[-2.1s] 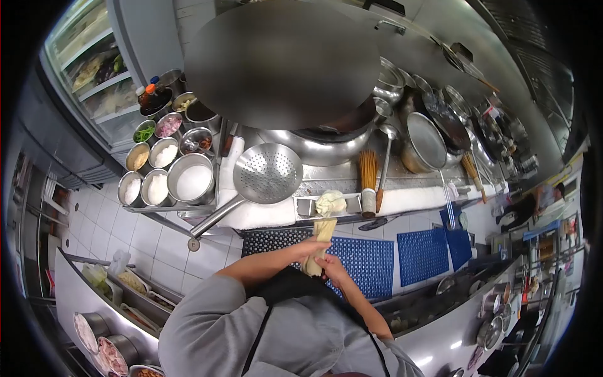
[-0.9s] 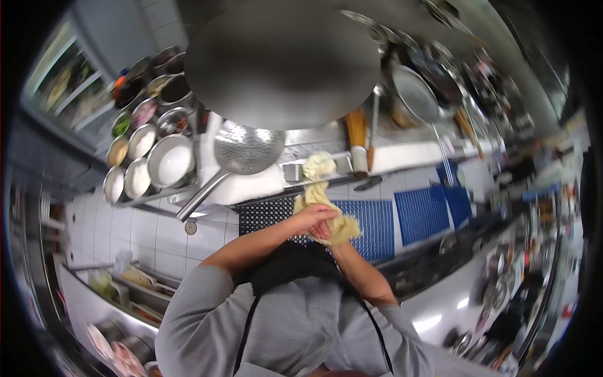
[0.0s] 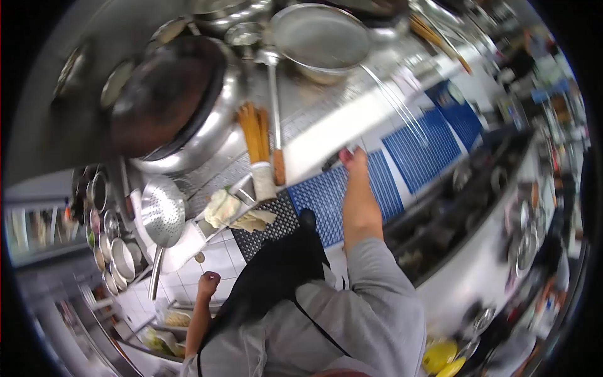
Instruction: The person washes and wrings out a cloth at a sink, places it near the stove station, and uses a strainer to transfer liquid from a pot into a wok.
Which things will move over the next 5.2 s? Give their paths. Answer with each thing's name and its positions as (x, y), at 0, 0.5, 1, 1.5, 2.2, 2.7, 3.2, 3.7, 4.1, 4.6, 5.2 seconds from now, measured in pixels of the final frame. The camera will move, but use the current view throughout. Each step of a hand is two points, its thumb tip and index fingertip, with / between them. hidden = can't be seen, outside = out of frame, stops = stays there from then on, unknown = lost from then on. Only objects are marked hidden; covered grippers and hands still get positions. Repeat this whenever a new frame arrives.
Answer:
fine mesh skimmer: (351, 149) (394, 168) (443, 195) (217, 12) (87, 88) (100, 92) (97, 96) (92, 62) hidden (102, 10) (96, 84)
left hand: (217, 277)/(217, 277) (230, 269)/(227, 267) (219, 267)/(218, 266) (203, 269)/(204, 268) (238, 305)/(239, 305) (248, 306)/(250, 308) (229, 293)/(231, 292) (225, 287)/(227, 286) (224, 283)/(226, 283) (226, 285)/(227, 285) (231, 294)/(234, 295)
right hand: (357, 146)/(350, 147) (361, 141)/(361, 140) (394, 196)/(389, 193) (298, 128)/(308, 98) (110, 70)/(108, 65) (115, 68)/(118, 68) (122, 85)/(121, 86) (127, 48)/(126, 49) outside (146, 5)/outside (116, 68)/(116, 64)

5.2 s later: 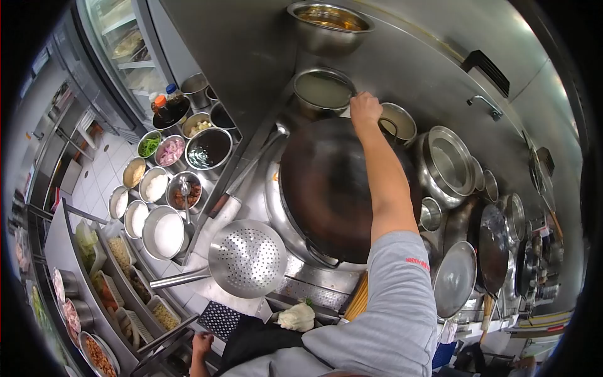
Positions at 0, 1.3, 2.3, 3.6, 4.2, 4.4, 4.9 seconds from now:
fine mesh skimmer: (331, 78) (344, 76) (323, 89) (463, 55) (361, 81) (332, 73) (329, 88)
left hand: (211, 336)/(210, 336) (211, 338)/(211, 337) (213, 344)/(213, 344) (217, 327)/(217, 327) (214, 327)/(213, 326) (213, 329)/(213, 327) (212, 356)/(213, 356)
right hand: (359, 103)/(361, 96) (376, 120)/(374, 123) (347, 116)/(348, 119) (461, 116)/(466, 110) (405, 126)/(405, 116) (367, 101)/(367, 93) (356, 92)/(357, 93)

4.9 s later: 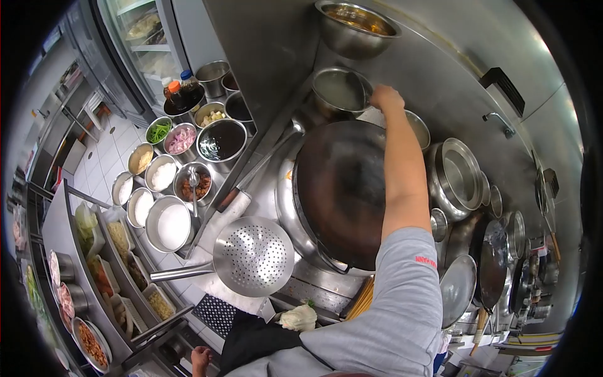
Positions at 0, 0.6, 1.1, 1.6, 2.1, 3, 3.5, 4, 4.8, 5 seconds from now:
fine mesh skimmer: (351, 90) (346, 89) (356, 88) (361, 80) (343, 91) (371, 85) (501, 57) (480, 66) (482, 242) outside
left hand: (208, 350)/(208, 350) (206, 331)/(206, 331) (207, 329)/(206, 328) (208, 333)/(208, 333) (208, 343)/(209, 342) (210, 324)/(209, 324) (214, 324)/(213, 323) (211, 324)/(211, 324) (201, 296)/(201, 296) (204, 301)/(203, 302)
right hand: (378, 97)/(378, 98) (367, 114)/(366, 116) (381, 125)/(380, 128) (391, 114)/(391, 113) (383, 109)/(384, 111) (398, 135)/(395, 135) (499, 119)/(500, 111) (465, 130)/(478, 117) (411, 362)/(435, 340) outside

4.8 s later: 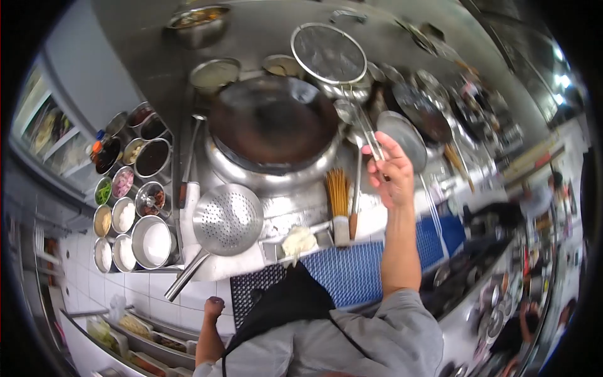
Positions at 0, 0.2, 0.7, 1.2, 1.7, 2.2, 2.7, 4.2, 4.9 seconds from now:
pale yellow cloth: (290, 261) (290, 261) (290, 261) (290, 266) (289, 281) (299, 274) (284, 276) (293, 258) (293, 258)
fine mesh skimmer: (329, 54) (412, 120) hidden hidden hidden hidden hidden hidden hidden
left hand: (221, 302)/(222, 302) (227, 305)/(228, 307) (280, 276)/(276, 270) (294, 271)/(288, 269) (289, 278)/(295, 280) (308, 288)/(310, 287) (263, 298)/(260, 295) (201, 319)/(199, 319) (238, 322)/(237, 322)
right hand: (380, 162)/(379, 136) (483, 258)/(464, 242) (444, 266)/(441, 268) (388, 231)/(389, 236) (377, 233)/(381, 230) (299, 291)/(300, 286) (299, 306)/(299, 308) (312, 332)/(314, 333) (301, 317)/(303, 315)

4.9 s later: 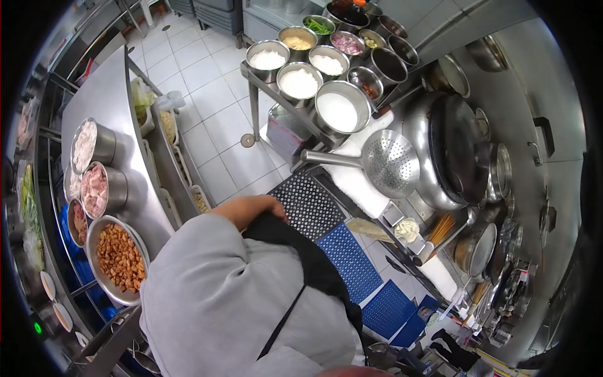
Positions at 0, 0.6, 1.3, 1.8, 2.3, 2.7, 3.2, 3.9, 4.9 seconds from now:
left hand: (289, 226)/(281, 224) (274, 218)/(265, 214) (266, 199)/(263, 195) (290, 212)/(285, 210) (341, 249)/(340, 240) (331, 262)/(331, 254) (330, 245)/(322, 238) (356, 259)/(354, 260) (360, 222)/(365, 224)
right hand: (323, 271)/(324, 270) (321, 271)/(322, 269) (324, 283)/(322, 285) (324, 287)/(323, 285) (332, 311)/(329, 309) (308, 317)/(306, 315) (321, 300)/(319, 299) (286, 328)/(286, 327) (282, 337)/(283, 342)

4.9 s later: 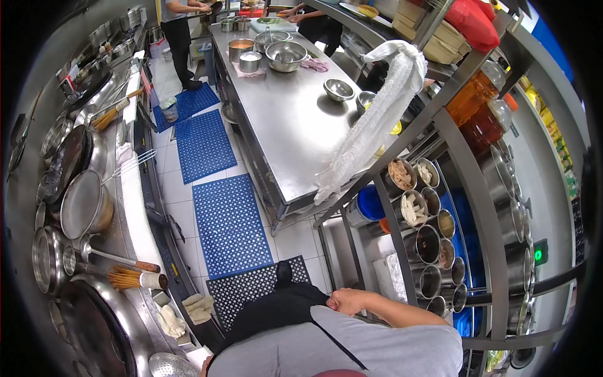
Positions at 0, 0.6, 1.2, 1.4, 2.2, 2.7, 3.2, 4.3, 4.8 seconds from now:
left hand: (226, 363)/(220, 355) (222, 347)/(222, 336) (269, 307)/(272, 301) (273, 304)/(274, 305) (224, 320)/(219, 322) (293, 255)/(291, 248) (239, 295)/(239, 295) (266, 298)/(258, 295) (248, 296)/(241, 298)
right hand: (342, 312)/(343, 309) (328, 293)/(322, 291) (269, 209)/(273, 181) (270, 212)/(272, 183) (275, 185)/(283, 165) (388, 130)/(407, 121) (436, 96)/(441, 85) (279, 186)/(285, 169) (279, 185)/(284, 169)

